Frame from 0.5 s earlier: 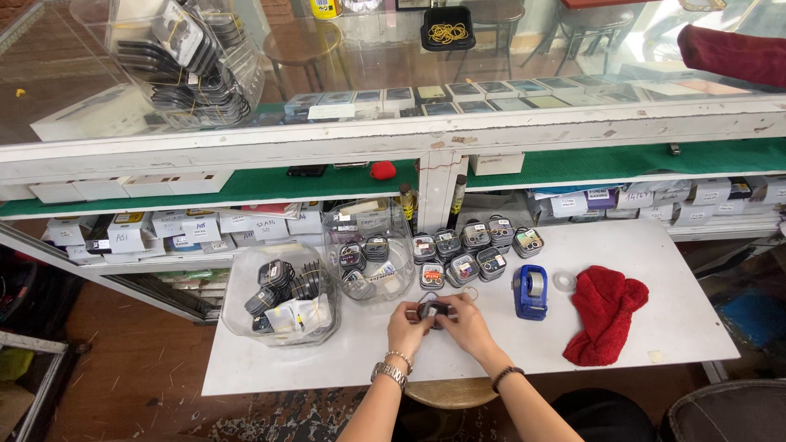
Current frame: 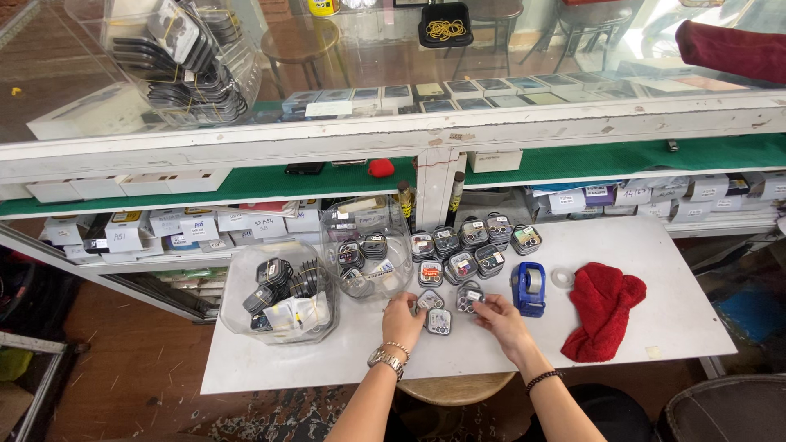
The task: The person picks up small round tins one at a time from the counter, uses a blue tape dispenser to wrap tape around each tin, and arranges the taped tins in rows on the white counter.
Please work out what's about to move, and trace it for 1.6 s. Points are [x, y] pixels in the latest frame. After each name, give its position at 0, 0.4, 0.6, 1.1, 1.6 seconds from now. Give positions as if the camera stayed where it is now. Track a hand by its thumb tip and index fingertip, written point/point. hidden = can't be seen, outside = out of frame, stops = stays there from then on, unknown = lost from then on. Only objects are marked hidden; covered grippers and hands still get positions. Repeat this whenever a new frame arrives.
stack of small dark tins: [469, 297] [433, 327] [436, 326] [451, 319] [458, 311]
left hand: [424, 304]/[414, 294] [418, 305]/[417, 304] [425, 308]/[420, 305] [438, 335]/[448, 292] [432, 318]/[417, 288]
right hand: [472, 302]/[473, 296] [446, 328]/[442, 312] [445, 330]/[439, 310] [452, 334]/[453, 309] [461, 326]/[464, 306]

